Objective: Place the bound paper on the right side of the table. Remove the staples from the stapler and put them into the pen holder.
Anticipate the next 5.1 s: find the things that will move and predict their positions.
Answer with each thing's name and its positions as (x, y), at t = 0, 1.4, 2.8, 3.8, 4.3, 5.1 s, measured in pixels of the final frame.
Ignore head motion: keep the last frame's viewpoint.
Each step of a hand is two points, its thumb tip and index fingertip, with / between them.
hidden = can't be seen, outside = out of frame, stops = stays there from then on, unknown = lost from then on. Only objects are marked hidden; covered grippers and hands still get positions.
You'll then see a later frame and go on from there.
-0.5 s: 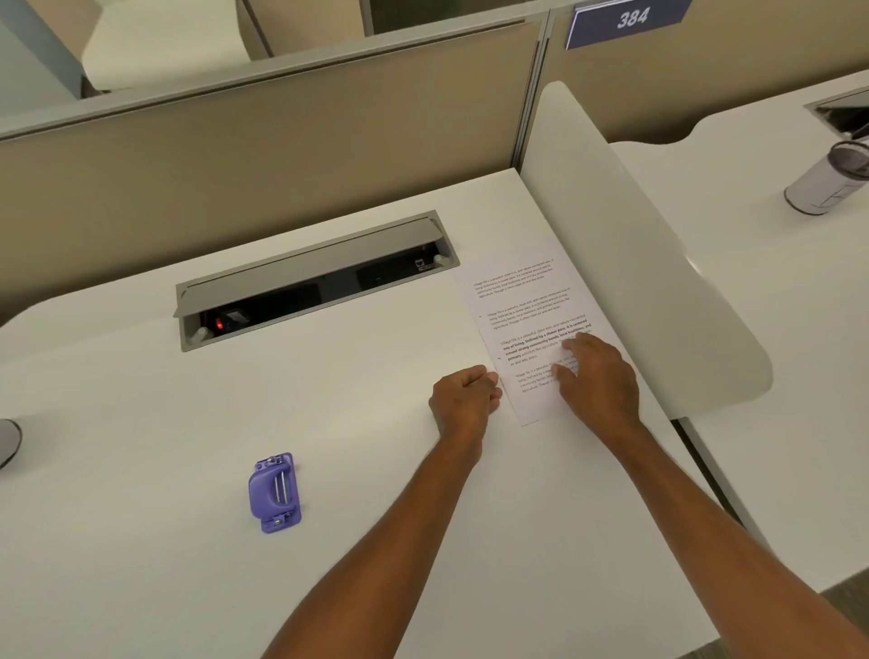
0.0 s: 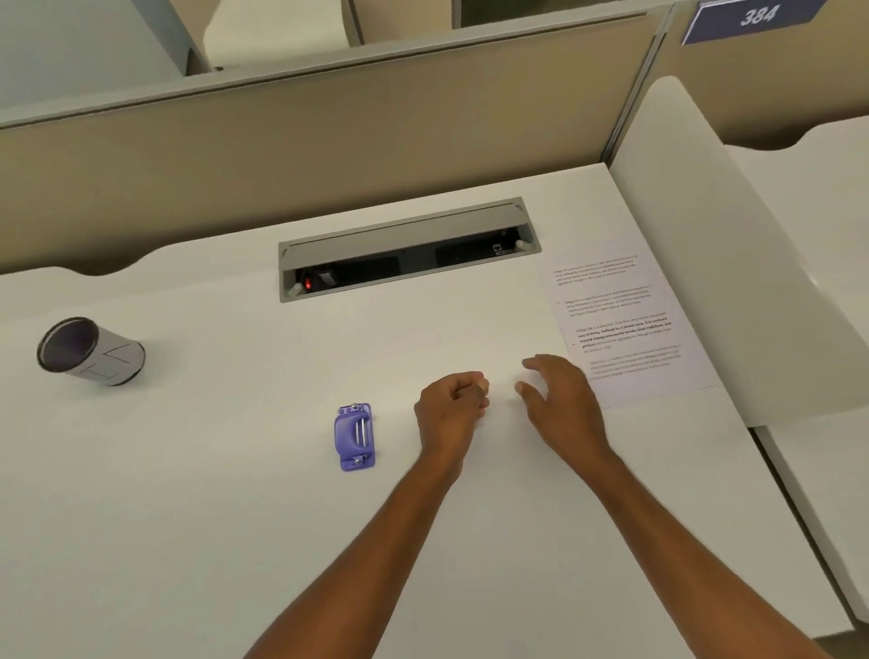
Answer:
purple hole punch: (354, 436) (363, 434) (120, 468) (111, 477) stops
left hand: (478, 382)/(481, 377) (354, 432)/(355, 432) (90, 474)/(97, 457) (66, 484)/(66, 476) (175, 469)/(177, 460) (349, 472)/(339, 497)
right hand: (523, 387)/(527, 366) (370, 452)/(370, 443) (122, 478)/(114, 482) (108, 488)/(118, 468) (232, 440)/(231, 428) (395, 419)/(392, 411)

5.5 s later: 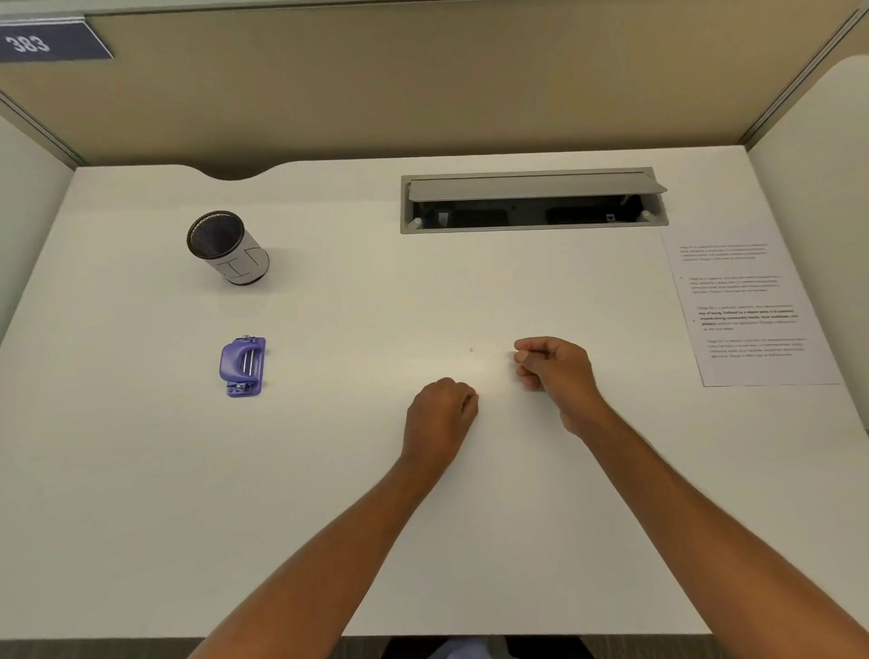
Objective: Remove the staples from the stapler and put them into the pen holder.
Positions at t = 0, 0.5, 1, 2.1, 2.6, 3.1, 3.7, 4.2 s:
left hand: (468, 394)/(466, 405) (454, 400)/(453, 403) (454, 398)/(451, 403) (452, 397)/(449, 400) (445, 389)/(448, 395) (358, 328)/(363, 333) (196, 245)/(212, 254) (182, 226)/(189, 240)
right hand: (523, 358)/(519, 351) (490, 349)/(483, 354) (489, 348)/(492, 355) (475, 343)/(471, 345) (507, 339)/(507, 340) (399, 307)/(399, 307) (226, 238)/(226, 241) (218, 220)/(216, 223)

